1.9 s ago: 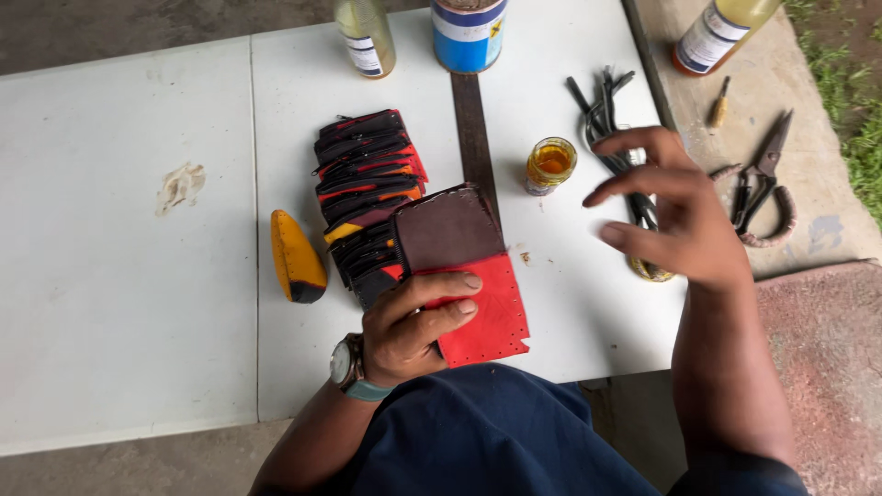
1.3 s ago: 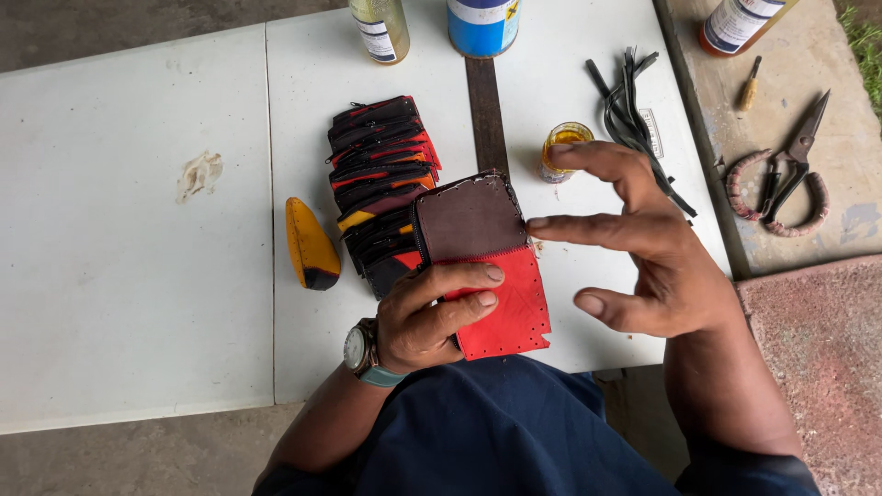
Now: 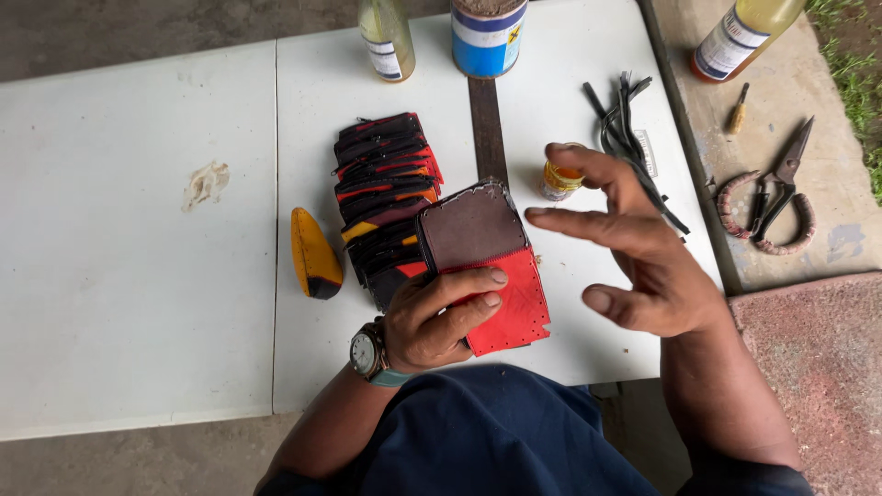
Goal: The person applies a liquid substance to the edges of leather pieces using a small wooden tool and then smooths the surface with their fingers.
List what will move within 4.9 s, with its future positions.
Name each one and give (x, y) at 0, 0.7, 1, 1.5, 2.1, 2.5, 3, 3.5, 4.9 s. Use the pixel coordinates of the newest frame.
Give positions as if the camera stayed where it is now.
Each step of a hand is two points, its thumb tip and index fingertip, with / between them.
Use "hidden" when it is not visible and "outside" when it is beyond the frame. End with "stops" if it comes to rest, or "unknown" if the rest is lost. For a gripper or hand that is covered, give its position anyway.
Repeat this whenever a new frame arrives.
red, black and brown leather pouch piece: (484, 266) (457, 251) (446, 243) (439, 244) (449, 216) (449, 207) (449, 199) (450, 194) (486, 320)
left hand: (485, 311)/(495, 297) (490, 298)/(472, 274) (482, 289)/(463, 264) (446, 275)/(452, 267) (473, 254)/(478, 252) (482, 244)/(486, 242) (474, 235)/(479, 227) (481, 231)/(481, 220) (487, 297)/(512, 273)
right hand: (584, 302)/(541, 229) (567, 330)/(531, 270) (559, 338)/(528, 286) (560, 202)/(569, 166) (601, 269)/(586, 219) (558, 319)/(546, 239) (531, 310)/(527, 243) (521, 310)/(508, 271) (592, 283)/(553, 253)

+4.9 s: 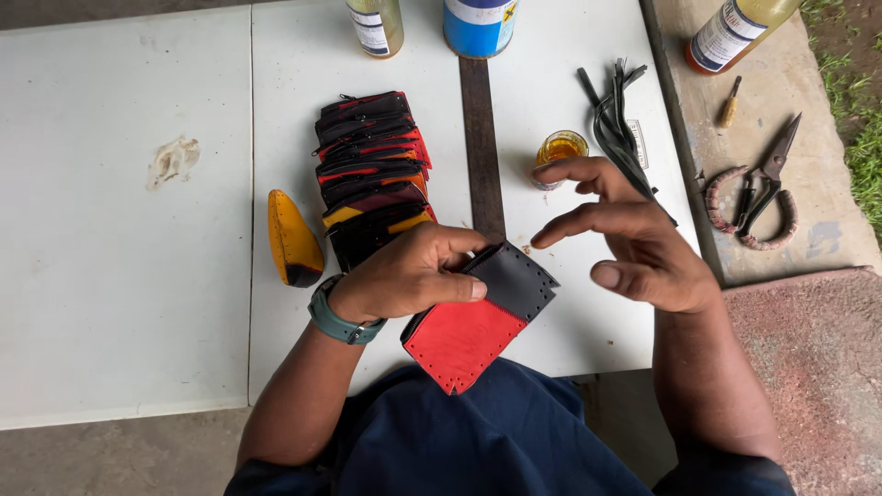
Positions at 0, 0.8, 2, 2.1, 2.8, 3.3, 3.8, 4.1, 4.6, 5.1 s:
red, black and brown leather pouch piece: (477, 314) (478, 313) (480, 282) (479, 279) (480, 272) (480, 218) (484, 216) (495, 217) (488, 207) (459, 186)
left hand: (479, 291)/(505, 266) (483, 284)/(491, 276) (469, 258)/(476, 243) (470, 255)/(475, 243) (468, 249)/(466, 235) (474, 241)/(478, 192) (478, 244)/(475, 205) (488, 249)/(487, 209) (484, 240)/(477, 203) (461, 215)/(450, 185)
right hand: (592, 281)/(551, 248) (578, 293)/(550, 259) (570, 285)/(557, 224) (563, 291)/(550, 232) (546, 312)/(525, 259) (583, 190)/(579, 155) (575, 243)/(564, 186) (571, 264)/(548, 205) (571, 266)/(548, 201) (574, 279)/(559, 239)

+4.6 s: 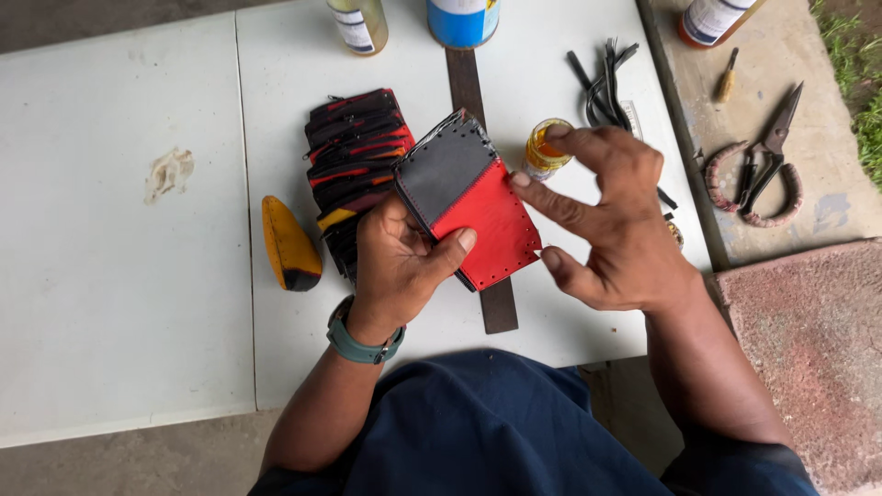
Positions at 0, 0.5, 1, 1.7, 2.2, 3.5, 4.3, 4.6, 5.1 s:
red, black and brown leather pouch piece: (467, 201) (439, 183) (436, 180) (454, 181) (433, 172) (440, 158) (448, 158) stops
left hand: (466, 233)/(456, 198) (444, 211)/(431, 183) (456, 214)/(449, 201) (471, 225)/(460, 214) (459, 213)/(453, 211) (468, 196)/(466, 195) (478, 196)/(474, 191) stops
right hand: (551, 254)/(525, 191) (558, 267)/(541, 228) (560, 185)/(555, 157) (557, 242)/(535, 194) (532, 250)/(524, 193) (574, 266)/(569, 201) (541, 262)/(529, 198) (547, 254)/(529, 203) (541, 258)/(523, 208)

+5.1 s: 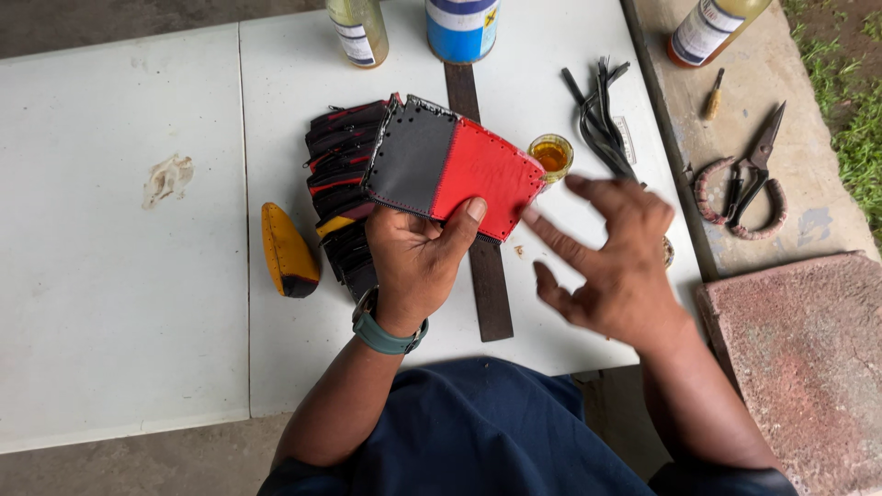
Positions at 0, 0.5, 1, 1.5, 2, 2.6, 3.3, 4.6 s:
red, black and brown leather pouch piece: (452, 167) (446, 165) (464, 182) (366, 252) (441, 244) (435, 221) (470, 44) (471, 49)
left hand: (479, 206)/(477, 198) (471, 198)/(465, 197) (471, 204)/(458, 196) (364, 221)/(387, 270) (439, 266)/(452, 238) (423, 244)/(433, 198) (456, 21)/(461, 10) (461, 29)/(461, 22)
right hand: (538, 264)/(521, 215) (545, 272)/(529, 239) (548, 248)/(543, 200) (593, 267)/(613, 220) (517, 292)/(484, 275) (593, 190)/(585, 135) (510, 323)/(533, 256) (511, 321)/(530, 255)

